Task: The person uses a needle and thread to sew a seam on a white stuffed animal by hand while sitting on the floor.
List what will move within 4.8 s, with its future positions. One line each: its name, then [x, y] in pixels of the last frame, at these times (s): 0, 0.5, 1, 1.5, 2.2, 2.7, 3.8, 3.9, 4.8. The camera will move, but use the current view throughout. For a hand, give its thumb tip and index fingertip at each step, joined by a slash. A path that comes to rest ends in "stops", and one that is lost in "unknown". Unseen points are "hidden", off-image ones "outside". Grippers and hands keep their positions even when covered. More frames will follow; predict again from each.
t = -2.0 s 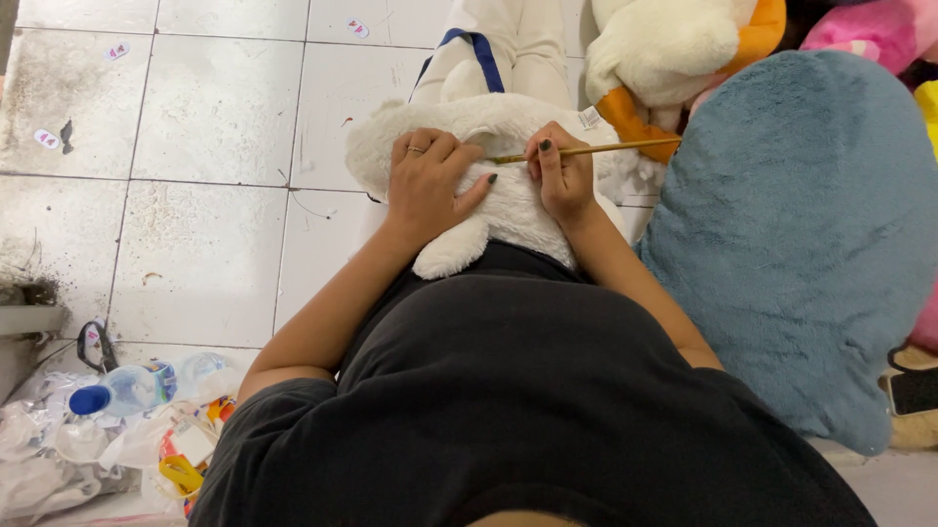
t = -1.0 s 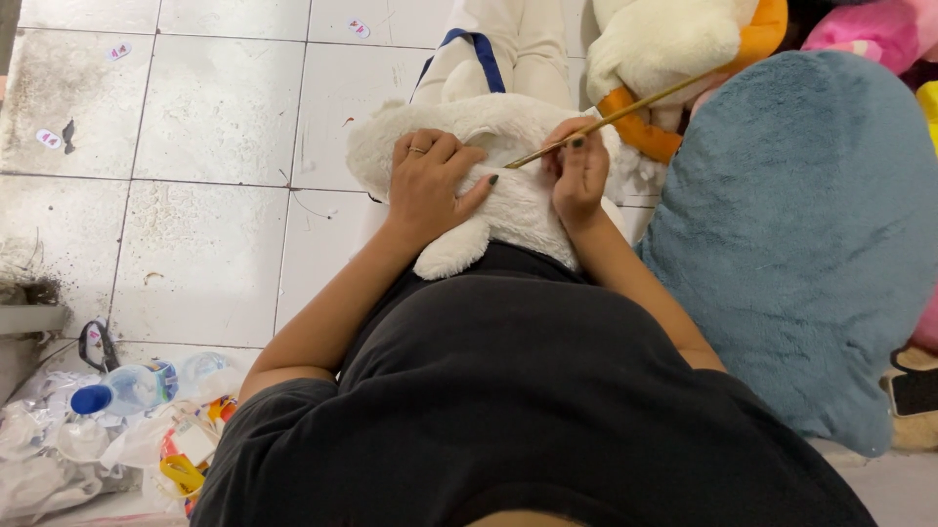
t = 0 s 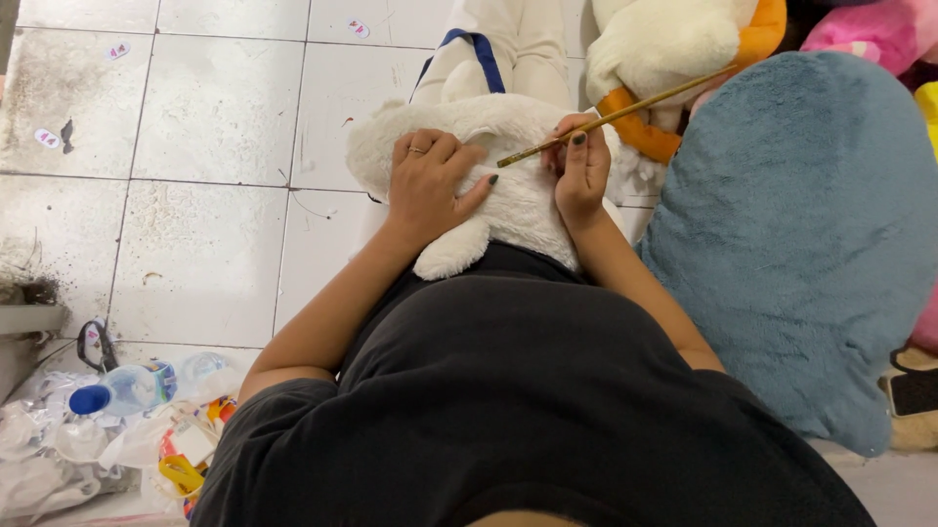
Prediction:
thin wooden paintbrush: [616, 116] [578, 107] [575, 123] [587, 135] [572, 129] [557, 142] [590, 139] [614, 147] [550, 133]
left hand: [493, 174]/[480, 157] [494, 175]/[482, 159] [491, 173]/[476, 135] [493, 173]/[474, 133] [494, 174]/[479, 158] [492, 172]/[477, 147] [493, 172]/[485, 159] [494, 176]/[488, 162] [489, 177]/[471, 182]
right hand: [587, 132]/[556, 137] [537, 138]/[519, 153] [533, 139]/[514, 147] [550, 147]/[523, 151] [531, 144]/[510, 151] [523, 150]/[505, 148] [560, 154]/[534, 155] [571, 162]/[545, 155] [535, 148]/[521, 156]

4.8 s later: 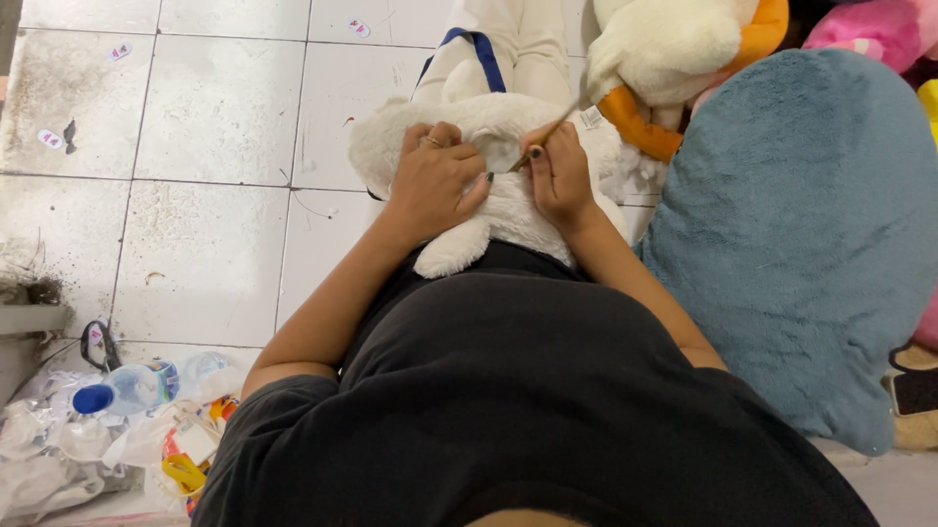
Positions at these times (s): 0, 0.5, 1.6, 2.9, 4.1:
white plush animal with blue strap: [492, 177] [491, 177] [497, 181] outside outside
thin wooden paintbrush: [550, 132] [550, 151] [638, 165] hidden outside
left hand: [489, 176]/[471, 181] [492, 183]/[485, 165] [526, 165]/[504, 153] outside outside
right hand: [535, 147]/[521, 155] [537, 164]/[517, 165] [582, 176]/[556, 167] unknown

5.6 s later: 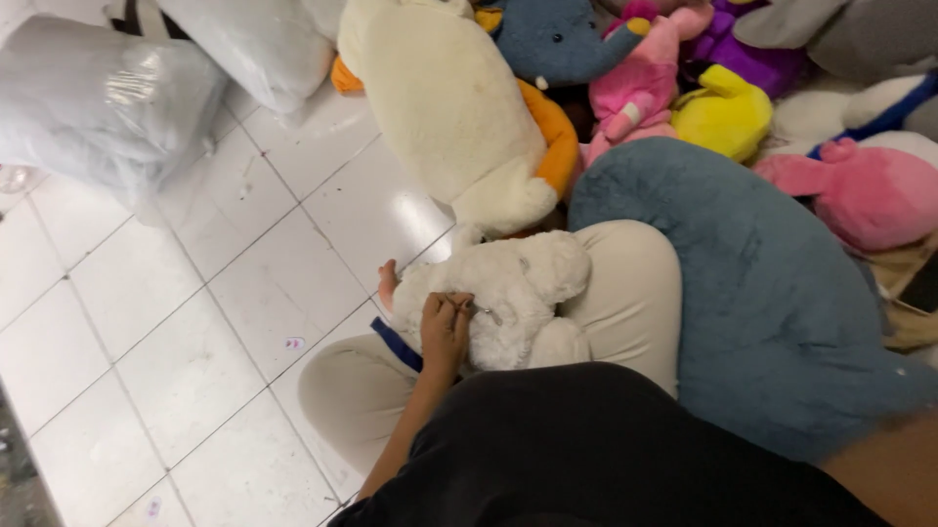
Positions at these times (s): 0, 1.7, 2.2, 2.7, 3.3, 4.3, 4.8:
smartphone with charging cable: [923, 283] hidden outside [919, 192] [919, 199] hidden hidden

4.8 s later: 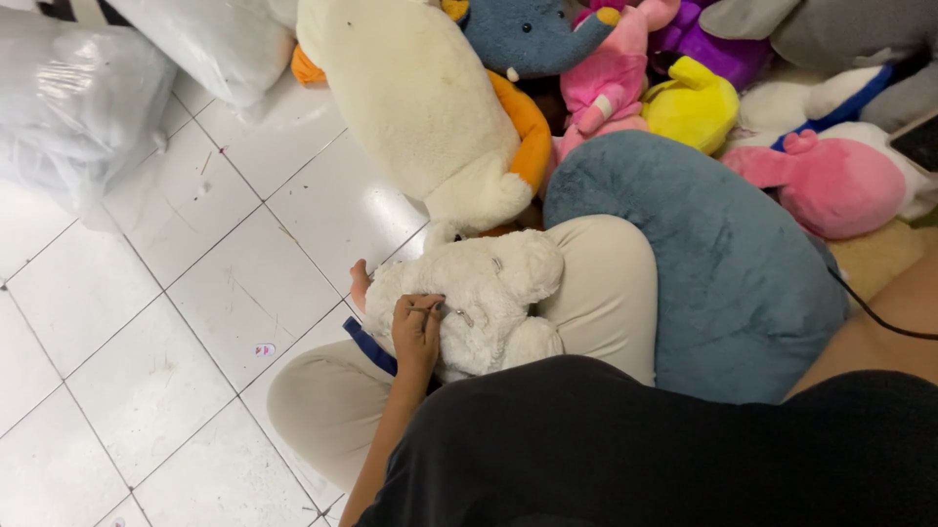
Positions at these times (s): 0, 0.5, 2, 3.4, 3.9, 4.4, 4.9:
white plush animal with blue strap: [465, 303] [464, 303] [437, 316] [432, 315] [397, 340] [399, 349] [412, 336]
thin wooden paintbrush: [421, 309] [424, 305] hidden hidden [408, 260] [395, 299] [396, 314]
left hand: [432, 302]/[442, 296] [431, 301]/[437, 302] [427, 404]/[376, 398] [429, 331]/[424, 336] [457, 333]/[437, 352] [465, 347]/[447, 360] [447, 366]/[431, 358]

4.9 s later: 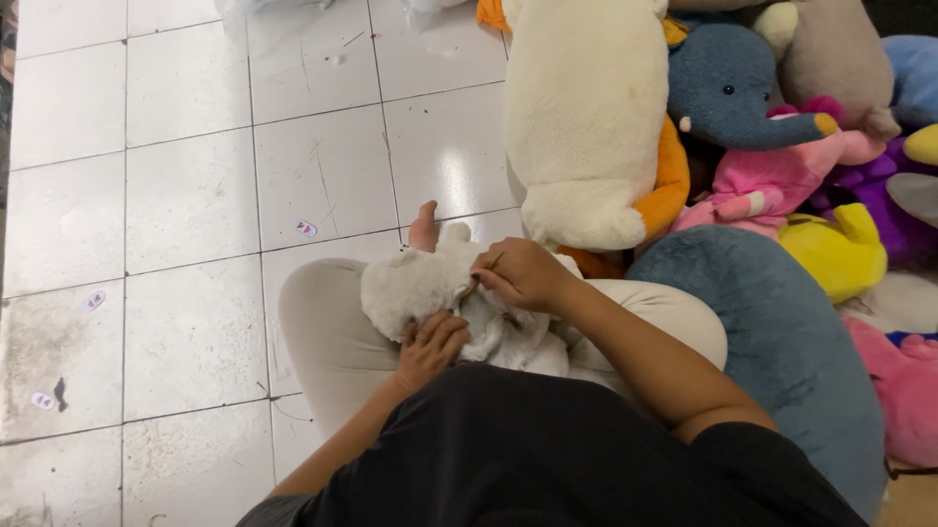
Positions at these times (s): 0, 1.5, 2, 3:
thin wooden paintbrush: [478, 281] [506, 274] [491, 282] [480, 284]
right hand: [471, 269]/[484, 283] [516, 265]/[506, 287] [491, 261]/[500, 279] [477, 285]/[498, 290]

